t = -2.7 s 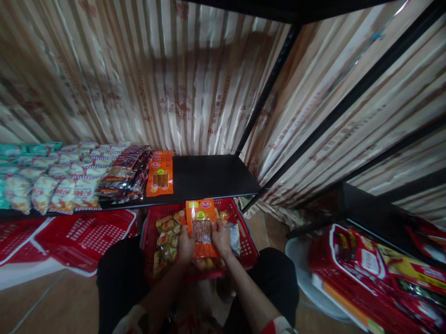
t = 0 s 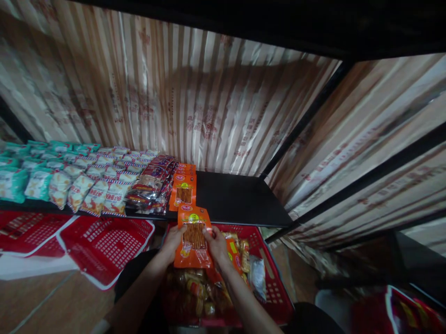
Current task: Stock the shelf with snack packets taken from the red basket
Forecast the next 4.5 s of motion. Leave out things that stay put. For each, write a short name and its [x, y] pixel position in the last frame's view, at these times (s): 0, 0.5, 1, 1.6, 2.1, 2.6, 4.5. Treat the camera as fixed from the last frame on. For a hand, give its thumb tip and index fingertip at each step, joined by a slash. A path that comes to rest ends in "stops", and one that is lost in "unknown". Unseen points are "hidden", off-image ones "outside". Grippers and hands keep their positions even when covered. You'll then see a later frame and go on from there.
orange snack packet: [193, 238] [189, 211] [185, 200] [184, 200] stops
orange snack packet: [233, 253] [233, 253] [233, 253] [233, 253] [233, 253] [233, 253] [228, 264]
left hand: [189, 225]/[191, 226] [184, 205]/[183, 200] [180, 200]/[180, 196] [183, 206]/[181, 198] stops
right hand: [204, 229]/[205, 231] [198, 206]/[197, 205] [194, 197]/[194, 195] [192, 197]/[196, 193] [192, 197]/[197, 192] [193, 198]/[198, 193] [222, 272]/[219, 260]

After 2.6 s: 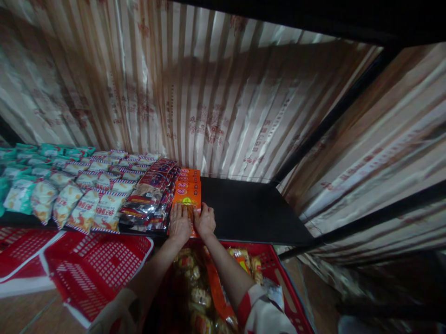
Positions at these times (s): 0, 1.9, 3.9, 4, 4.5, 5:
orange snack packet: [219, 291] [231, 293] [223, 305] [223, 306] [219, 298] [214, 296]
right hand: [197, 210]/[203, 204] [231, 303]/[228, 286] [214, 307]/[209, 284] [213, 309]/[209, 285] [215, 297]/[208, 285] [211, 294]/[205, 284]

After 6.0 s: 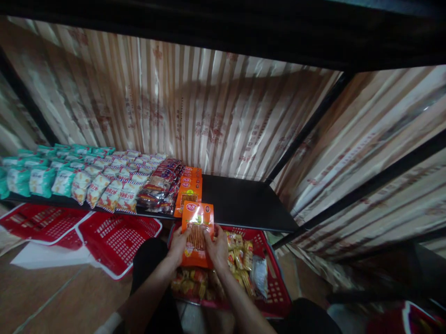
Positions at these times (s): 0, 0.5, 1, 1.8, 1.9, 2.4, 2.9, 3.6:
orange snack packet: [197, 235] [194, 217] [191, 208] stops
left hand: [193, 228]/[192, 227] [187, 212]/[187, 208] [187, 209]/[183, 201] [194, 200]/[195, 192] [194, 199]/[194, 192] [195, 198]/[194, 191] [196, 201]/[195, 193] [197, 199]/[196, 195]
right hand: [208, 231]/[212, 226] [204, 211]/[203, 214] [200, 203]/[200, 203] [198, 203]/[203, 196] [199, 203]/[203, 196] [199, 202]/[202, 197] [190, 192]/[187, 187] [186, 185]/[183, 183]

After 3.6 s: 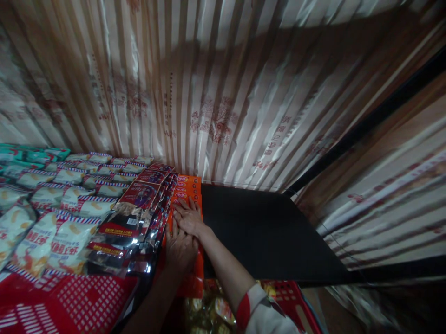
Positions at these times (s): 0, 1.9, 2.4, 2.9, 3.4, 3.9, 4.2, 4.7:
orange snack packet: [184, 254] [186, 241] stops
left hand: [194, 235]/[193, 226] [193, 225]/[191, 211] stops

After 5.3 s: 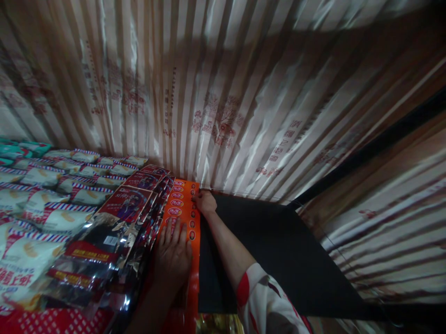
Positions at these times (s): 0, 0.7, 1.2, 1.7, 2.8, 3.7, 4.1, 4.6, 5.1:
right hand: [194, 197]/[196, 199] [194, 196]/[198, 194] [172, 205]/[169, 200] [190, 203]/[190, 194] [200, 207]/[198, 205] [207, 219]/[200, 212] [206, 225]/[198, 214] [209, 209]/[202, 202] unknown

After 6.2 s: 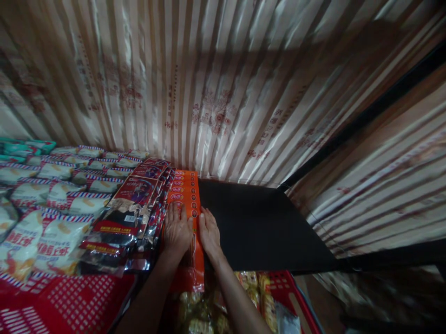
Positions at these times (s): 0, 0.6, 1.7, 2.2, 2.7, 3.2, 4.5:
left hand: [187, 217]/[183, 205] [183, 217]/[180, 205] [186, 224]/[189, 212] unknown
right hand: [201, 214]/[200, 209] [199, 217]/[193, 207] [173, 206]/[168, 202] [171, 209]/[168, 205] [172, 206]/[166, 203] [211, 212]/[205, 207] [206, 207]/[198, 205]

